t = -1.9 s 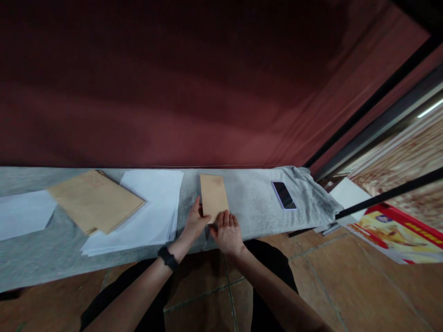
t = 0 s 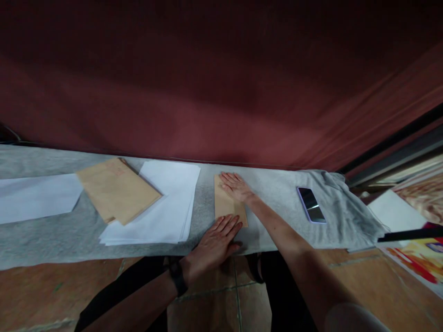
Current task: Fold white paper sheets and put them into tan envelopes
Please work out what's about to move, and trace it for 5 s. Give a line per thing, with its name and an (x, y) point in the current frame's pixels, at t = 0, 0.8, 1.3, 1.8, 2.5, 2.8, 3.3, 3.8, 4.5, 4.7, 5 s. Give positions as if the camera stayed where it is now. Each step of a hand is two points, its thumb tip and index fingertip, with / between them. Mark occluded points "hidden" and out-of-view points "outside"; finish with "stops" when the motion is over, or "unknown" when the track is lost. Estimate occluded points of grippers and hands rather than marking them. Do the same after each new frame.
tan envelope: (230, 200) (229, 200) (230, 199) (230, 198) (284, 195) (287, 198) stops
white paper sheet: (165, 201) (165, 201) (165, 201) (165, 201) (165, 201) (165, 201) (165, 203) (171, 197) (233, 214) (233, 215) (232, 211)
left hand: (239, 245)/(243, 226) (229, 256)/(240, 240) (224, 232)/(233, 225) (225, 230)/(232, 230) (222, 219)/(227, 215) (199, 211)/(194, 200) (190, 210)/(189, 209) (195, 203)/(196, 202) (219, 200)/(215, 188) (214, 203)/(211, 188) (214, 204)/(209, 187)
right hand: (223, 186)/(219, 177) (229, 228)/(221, 218) (247, 221)/(244, 217) (245, 218)/(245, 216) (301, 211)/(302, 209) (292, 212)/(291, 205) (237, 208)/(230, 206) (235, 206)/(230, 206) (253, 195)/(250, 194) (250, 192)/(249, 191) (252, 189)/(252, 184)

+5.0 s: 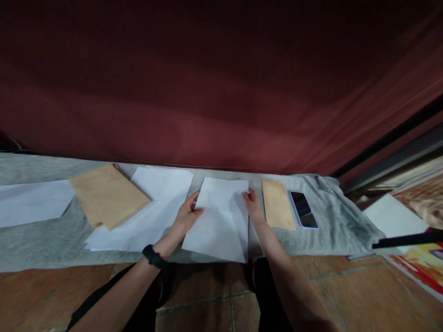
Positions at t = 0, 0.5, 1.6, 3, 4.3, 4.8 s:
white paper sheet: (221, 217) (210, 209) (222, 206) stops
left hand: (203, 209)/(199, 193) (195, 208)/(193, 198) (201, 210)/(198, 199) (211, 204)/(206, 192) (212, 213)/(207, 199) (220, 208)/(217, 196)
right hand: (243, 194)/(243, 188) (239, 222)/(227, 209) (246, 214)/(247, 201) (229, 203)/(237, 192) (231, 211)/(240, 198) (234, 202)/(236, 193)

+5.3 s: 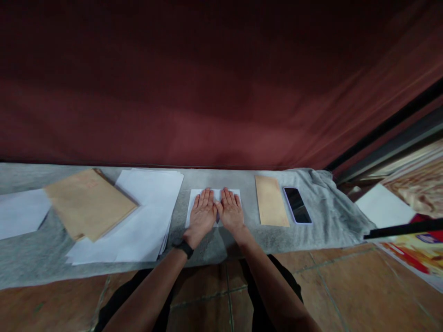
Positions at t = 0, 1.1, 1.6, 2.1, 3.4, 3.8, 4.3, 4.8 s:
left hand: (213, 206)/(211, 193) (207, 213)/(203, 197) (209, 225)/(205, 208) (202, 224)/(196, 206) (214, 215)/(217, 200) (210, 208)/(207, 195) (202, 205)/(194, 192) (215, 208)/(217, 194)
right hand: (218, 204)/(222, 193) (225, 213)/(228, 199) (222, 228)/(227, 210) (231, 225)/(238, 208) (215, 213)/(217, 201) (217, 208)/(222, 196) (228, 203)/(238, 194) (216, 202)/(217, 193)

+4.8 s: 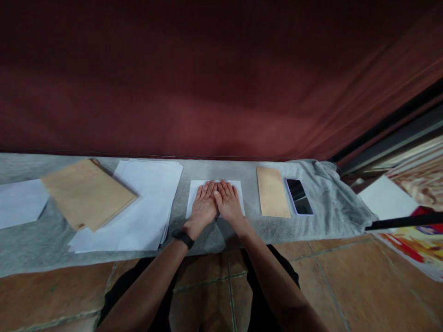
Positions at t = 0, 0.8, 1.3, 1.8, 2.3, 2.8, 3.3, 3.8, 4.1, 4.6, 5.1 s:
left hand: (216, 199)/(218, 186) (209, 196)/(202, 183) (206, 197)/(196, 184) (217, 213)/(219, 195) (212, 208)/(208, 193) (206, 202)/(196, 188) (200, 201)/(191, 188) (215, 210)/(213, 194) (213, 208)/(209, 193) (204, 203)/(197, 189) (199, 200)/(193, 187)
right hand: (216, 193)/(217, 185) (222, 195)/(230, 184) (229, 197)/(239, 185) (215, 206)/(219, 193) (219, 209)/(223, 194) (227, 204)/(234, 190) (234, 201)/(241, 189) (221, 208)/(222, 194) (224, 207)/(226, 193) (234, 203)/(237, 190) (239, 201)/(242, 188)

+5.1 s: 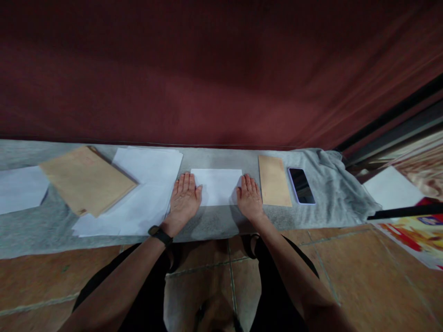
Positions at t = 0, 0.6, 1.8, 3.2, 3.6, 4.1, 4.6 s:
left hand: (199, 188)/(192, 175) (216, 188)/(217, 175) (209, 182)/(205, 169) (210, 193)/(204, 178) (217, 199)/(215, 184) (209, 196)/(201, 180) (205, 191)/(198, 177)
right hand: (240, 189)/(243, 177) (217, 184)/(218, 175) (223, 181)/(227, 170) (237, 189)/(240, 176) (225, 198)/(227, 184) (234, 194)/(238, 181) (240, 190)/(243, 178)

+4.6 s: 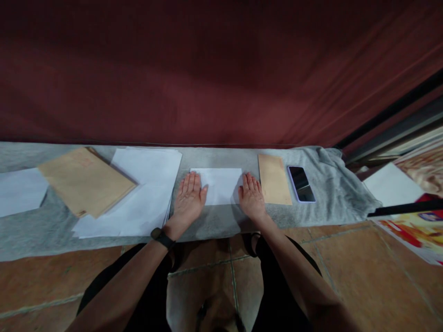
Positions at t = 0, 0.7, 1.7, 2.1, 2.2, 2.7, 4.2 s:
left hand: (205, 190)/(198, 177) (217, 184)/(217, 172) (203, 182)/(194, 170) unknown
right hand: (240, 189)/(243, 177) (218, 180)/(221, 171) (232, 183)/(240, 171) (234, 184)/(242, 173) (234, 184)/(242, 173) (213, 198)/(212, 178) (245, 194)/(243, 189)

